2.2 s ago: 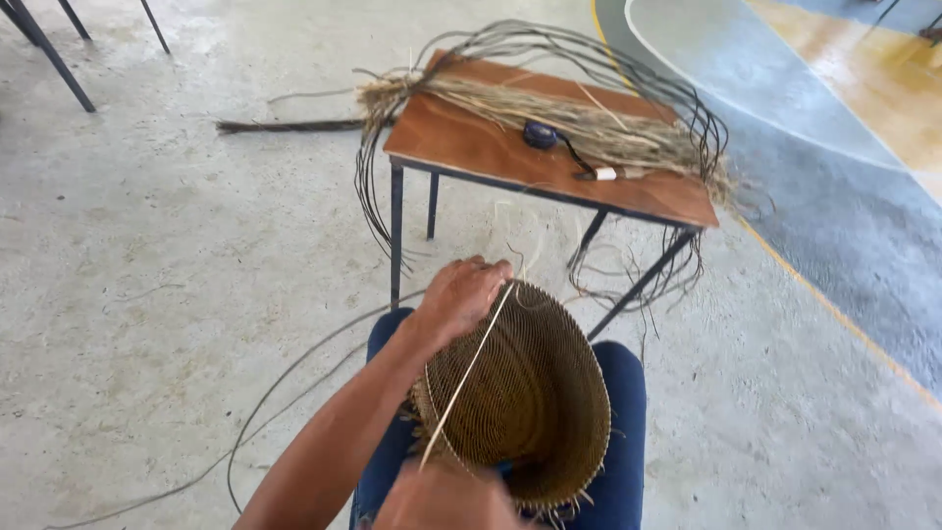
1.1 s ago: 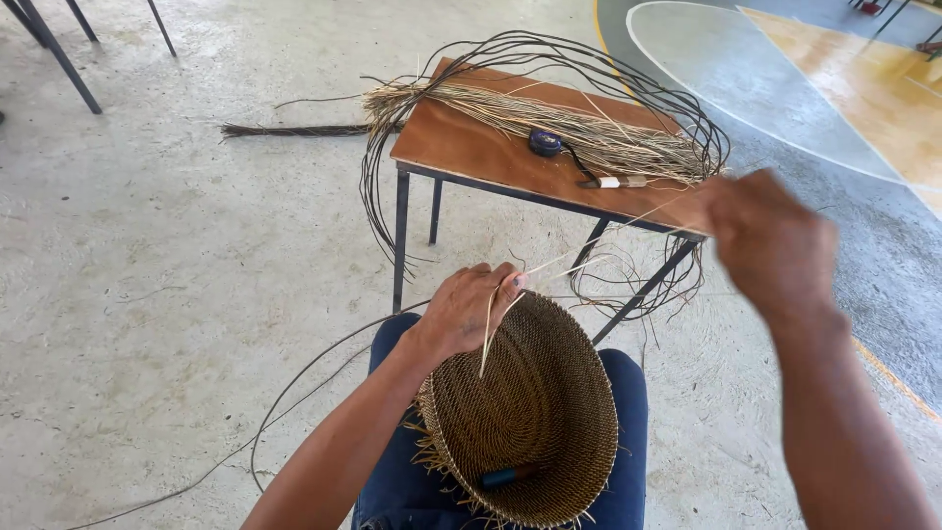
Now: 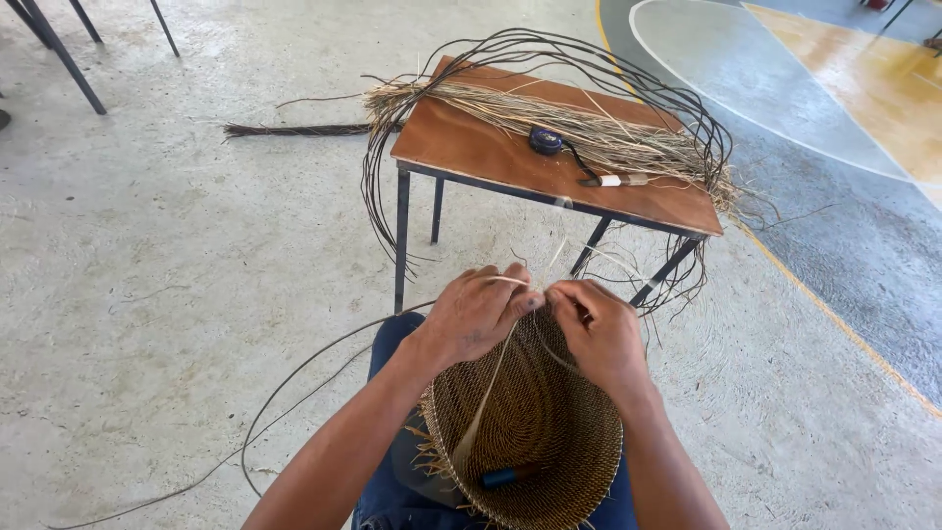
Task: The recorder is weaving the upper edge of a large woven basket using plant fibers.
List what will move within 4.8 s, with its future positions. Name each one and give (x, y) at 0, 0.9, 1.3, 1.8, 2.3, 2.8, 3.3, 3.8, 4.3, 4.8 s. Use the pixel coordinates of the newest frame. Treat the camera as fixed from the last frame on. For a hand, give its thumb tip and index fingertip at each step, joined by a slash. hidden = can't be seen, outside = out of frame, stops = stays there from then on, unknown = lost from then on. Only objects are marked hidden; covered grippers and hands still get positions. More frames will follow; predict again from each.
pale weaving fiber strand: (493, 375) (499, 422) (524, 426) (484, 352) (509, 377) (554, 339) (546, 243) (506, 383) (550, 392) (485, 407)
left hand: (541, 307)/(520, 282) (504, 295)/(514, 279) (506, 297)/(516, 281) (509, 294)/(513, 279) (499, 286)/(514, 278) (503, 295)/(534, 276) (502, 297)/(528, 270) (504, 286)/(517, 273) (506, 287)/(513, 278) (506, 294)/(519, 283)
right hand: (558, 300)/(552, 293) (538, 275)/(538, 275) (531, 283)/(532, 294) (584, 314)/(575, 280) (530, 316)/(525, 303) (542, 257)/(534, 254) (506, 322)/(507, 312) (560, 351)/(542, 338) (543, 281)/(540, 254) (554, 261)/(570, 276)

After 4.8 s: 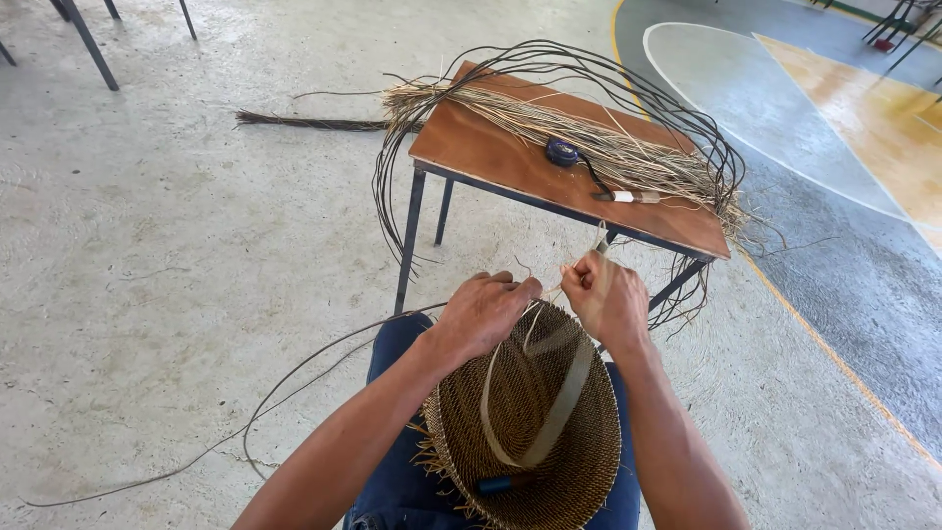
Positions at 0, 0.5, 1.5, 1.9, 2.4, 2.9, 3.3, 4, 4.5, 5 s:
pale weaving fiber strand: (489, 412) (472, 415) (521, 371) (492, 364) (533, 368) (477, 409) (525, 306) (545, 332) (560, 390) (564, 403)
left hand: (517, 301)/(530, 291) (509, 296)/(528, 284) (511, 294)/(536, 283) (504, 294)/(533, 281) (507, 293)/(531, 275) (500, 290)/(529, 279) (506, 304)/(531, 282) (506, 300)/(526, 288) (529, 301)/(565, 286) (536, 308)/(525, 298)
right hand: (565, 272)/(580, 288) (570, 330)/(575, 321) (555, 310)/(555, 296) (469, 459)/(454, 461) (516, 313)/(517, 298) (508, 374)/(504, 347) (511, 335)/(510, 341) (529, 359)/(526, 315) (573, 314)/(578, 305) (573, 322)/(580, 312)

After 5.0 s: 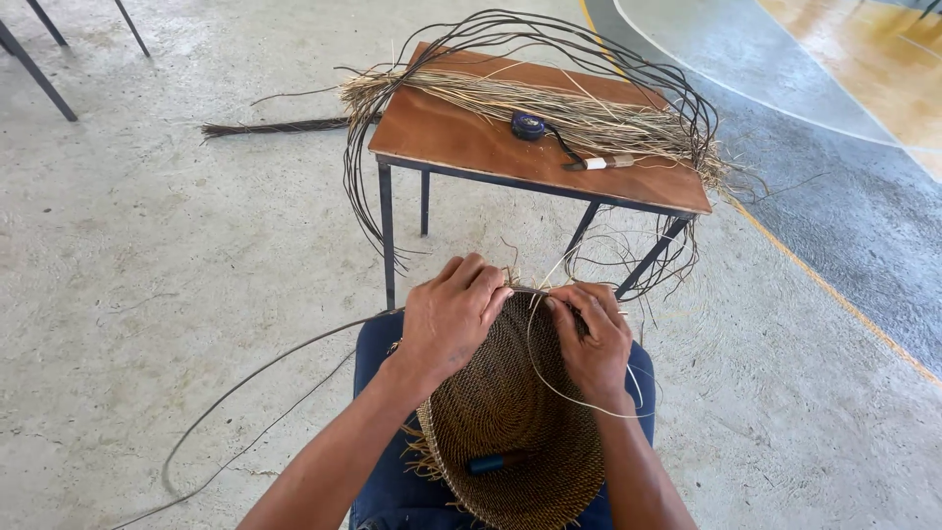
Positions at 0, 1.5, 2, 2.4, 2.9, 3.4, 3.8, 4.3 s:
woven basket: (512, 408) (504, 399) (508, 399) (509, 387) (514, 406) stops
pale weaving fiber strand: (548, 386) (545, 365) (544, 260) (508, 297) (494, 378) (566, 336) (567, 326) (541, 342)
left hand: (510, 292)/(497, 283) (498, 283)/(510, 272) (504, 280)/(507, 275) (496, 274)/(505, 267) (496, 287)/(511, 272) (501, 290)/(510, 281) stops
right hand: (551, 302)/(557, 290) (532, 302)/(549, 285) (521, 296)/(529, 281) (500, 343)/(496, 339) (499, 301)/(485, 282) (541, 263)/(539, 266) (543, 258)/(540, 264) (533, 282)/(529, 277)

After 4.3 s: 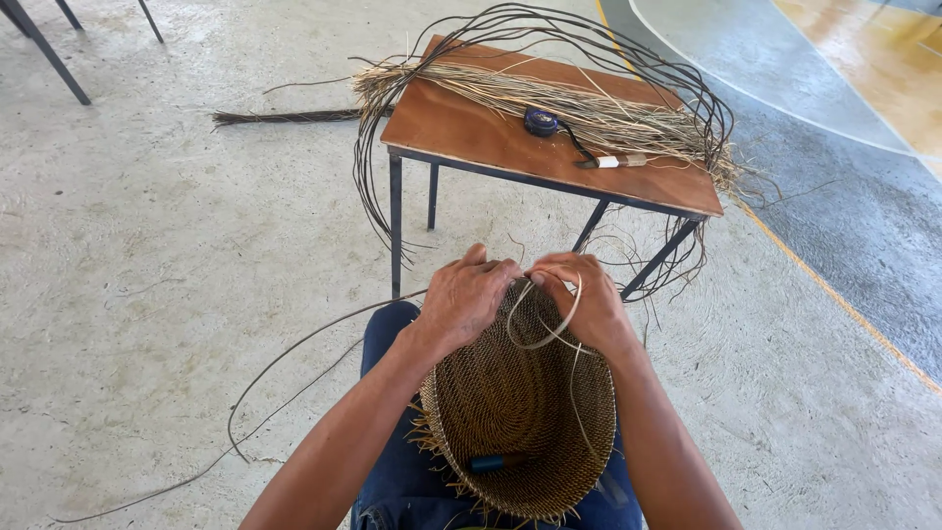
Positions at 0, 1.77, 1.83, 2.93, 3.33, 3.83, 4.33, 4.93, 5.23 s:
pale weaving fiber strand: (548, 339) hidden hidden (538, 254) (484, 357) (526, 334) (516, 413) (520, 432) (544, 362)
left hand: (513, 285)/(515, 272) (504, 277)/(514, 268) (503, 276)/(510, 270) (498, 271)/(507, 268) (499, 275)/(505, 270) stops

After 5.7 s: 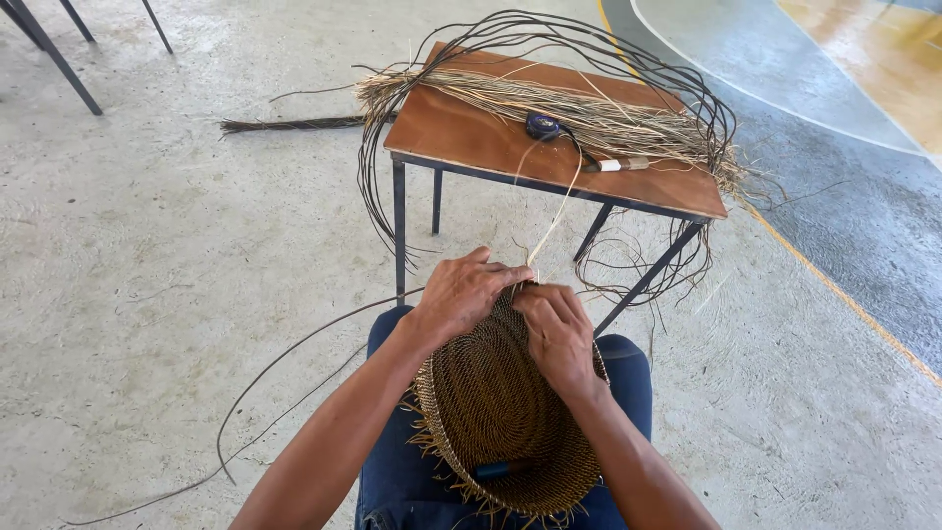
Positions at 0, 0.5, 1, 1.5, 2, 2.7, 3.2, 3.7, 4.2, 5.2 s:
pale weaving fiber strand: (553, 224) (509, 392) (497, 385) (474, 369) (464, 352) (531, 252) (470, 391) (469, 318) (545, 316) (511, 299)
left hand: (499, 283)/(529, 272) (498, 283)/(528, 274) (497, 281)/(526, 272) (495, 281)/(511, 272) (494, 280)/(505, 270) (497, 281)/(519, 268) (490, 279)/(515, 265) (501, 288)/(527, 269) (506, 283)/(511, 266) (517, 284)/(520, 273)
right hand: (518, 320)/(511, 314) (507, 325)/(504, 311) (507, 336)/(495, 343) (466, 517)/(451, 498) (515, 296)/(517, 281) (535, 266)/(537, 262) (465, 437)/(456, 436) (524, 247)/(526, 238) (526, 260)/(531, 252) (542, 282)/(548, 271)

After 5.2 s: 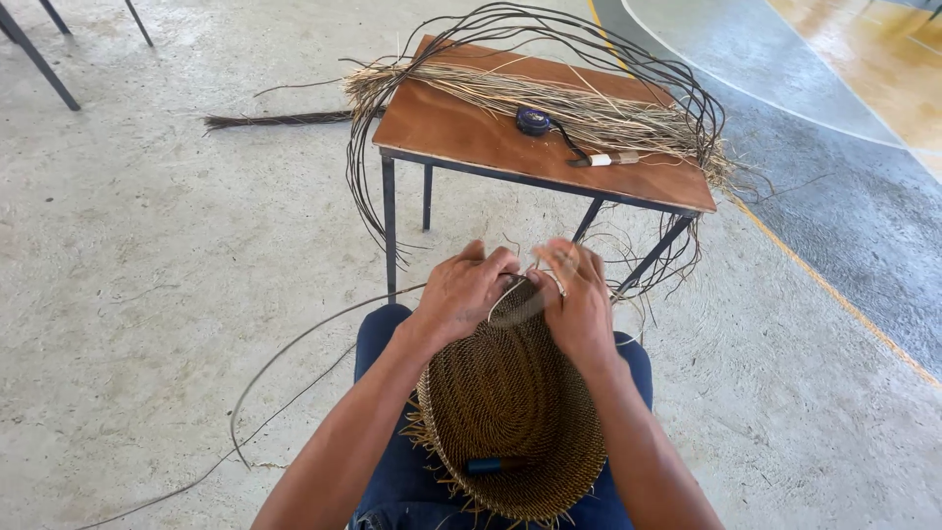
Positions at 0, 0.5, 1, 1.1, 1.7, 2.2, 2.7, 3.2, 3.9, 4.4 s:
pale weaving fiber strand: (503, 300) (503, 324) (502, 345) (501, 399) (505, 384) (539, 380) (552, 370) (505, 375) (509, 400) (535, 356)
right hand: (534, 283)/(540, 272) (492, 365)/(479, 367) (525, 335)/(540, 275) (526, 368)/(525, 292) (550, 305)/(548, 315) (644, 274)/(634, 252) (595, 388)/(568, 379) (550, 309)/(554, 299) (528, 300)/(534, 284) (539, 267)/(541, 268)

